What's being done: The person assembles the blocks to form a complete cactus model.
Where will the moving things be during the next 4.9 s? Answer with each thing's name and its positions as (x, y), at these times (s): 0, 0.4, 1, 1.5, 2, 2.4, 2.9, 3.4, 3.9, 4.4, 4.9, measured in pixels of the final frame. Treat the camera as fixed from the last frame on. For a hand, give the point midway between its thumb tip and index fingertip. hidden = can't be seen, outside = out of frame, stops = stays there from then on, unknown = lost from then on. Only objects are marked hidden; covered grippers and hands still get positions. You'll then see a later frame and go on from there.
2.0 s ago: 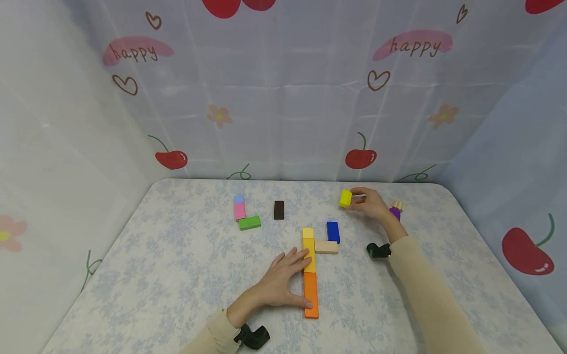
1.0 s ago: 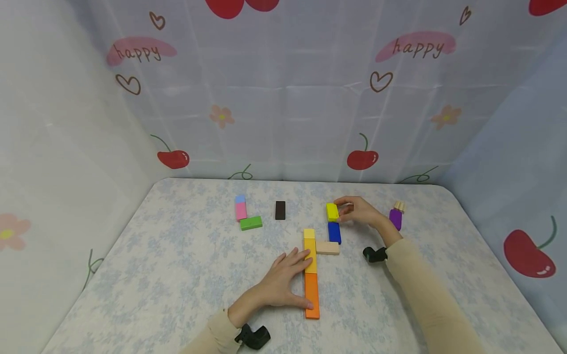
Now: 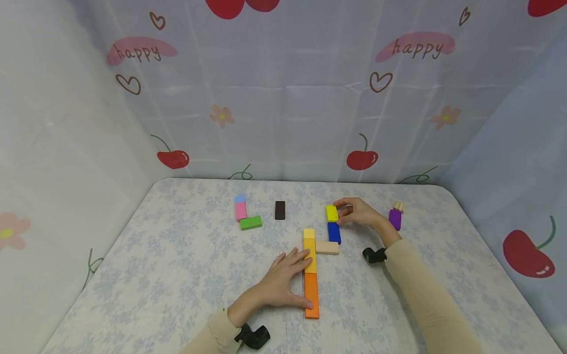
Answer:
right hand: (337, 213) (337, 213) (336, 212) (337, 210) (337, 220) (334, 232) (333, 236) unknown

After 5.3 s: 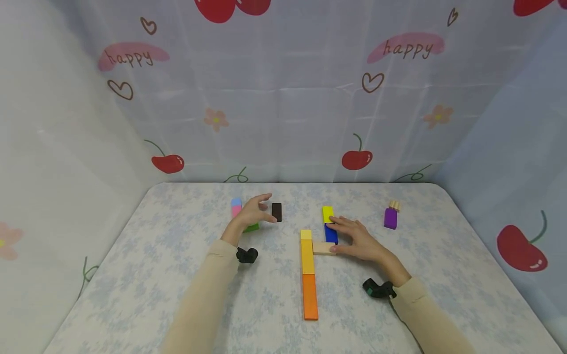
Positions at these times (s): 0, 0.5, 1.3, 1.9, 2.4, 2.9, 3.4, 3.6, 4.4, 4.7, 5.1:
dark brown block: (276, 211) (276, 211) (276, 212) (277, 212) (287, 210) (300, 213) (305, 218) stops
left hand: (277, 206) (278, 209) (278, 210) (278, 210) (287, 209) (300, 212) (305, 217) stops

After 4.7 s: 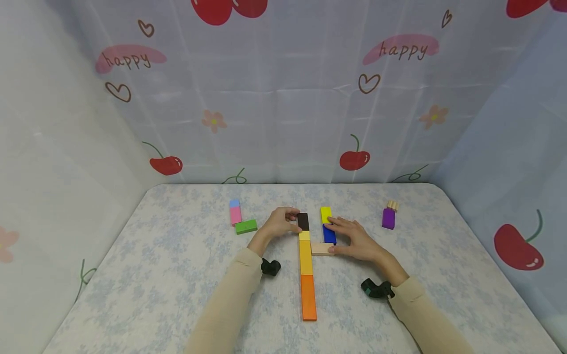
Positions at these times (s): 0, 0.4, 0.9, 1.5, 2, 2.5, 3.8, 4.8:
left hand: (304, 221) (304, 221) (304, 221) (303, 220) (309, 242) (310, 250) unknown

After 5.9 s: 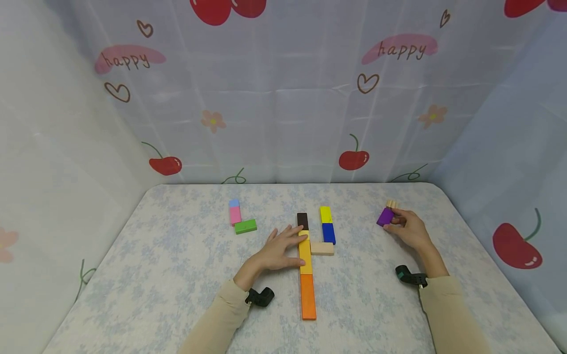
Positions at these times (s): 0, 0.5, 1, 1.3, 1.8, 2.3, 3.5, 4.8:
purple block: (385, 217) (376, 212) (363, 205) (349, 195) (325, 188) (309, 191) (301, 203) (301, 205)
right hand: (391, 217) (382, 212) (368, 204) (355, 195) (330, 189) (314, 191) (305, 202) (306, 204)

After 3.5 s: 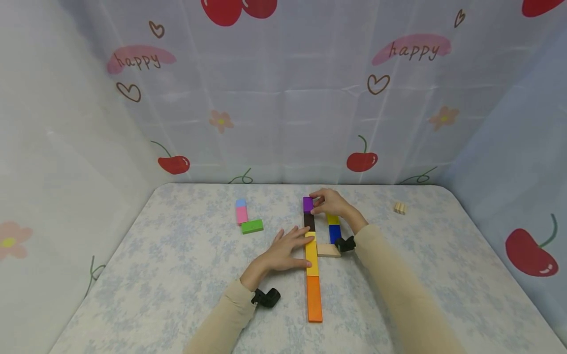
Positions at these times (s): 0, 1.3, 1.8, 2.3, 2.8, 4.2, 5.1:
right hand: (312, 204) (313, 205) (317, 201) (336, 200) (362, 201) (404, 204) (403, 206)

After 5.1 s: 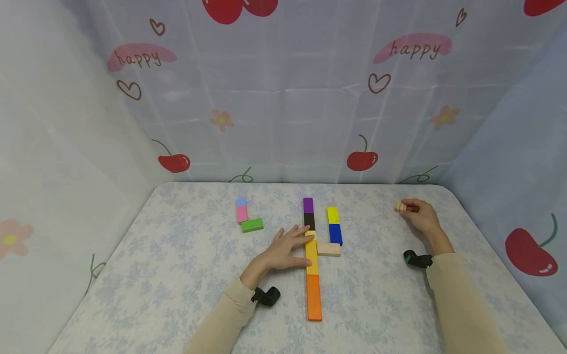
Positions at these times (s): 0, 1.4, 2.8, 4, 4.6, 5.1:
small ridged wooden piece: (401, 206) (345, 181) (308, 185) (308, 192) stops
right hand: (403, 205) (349, 180) (313, 184) (312, 191) stops

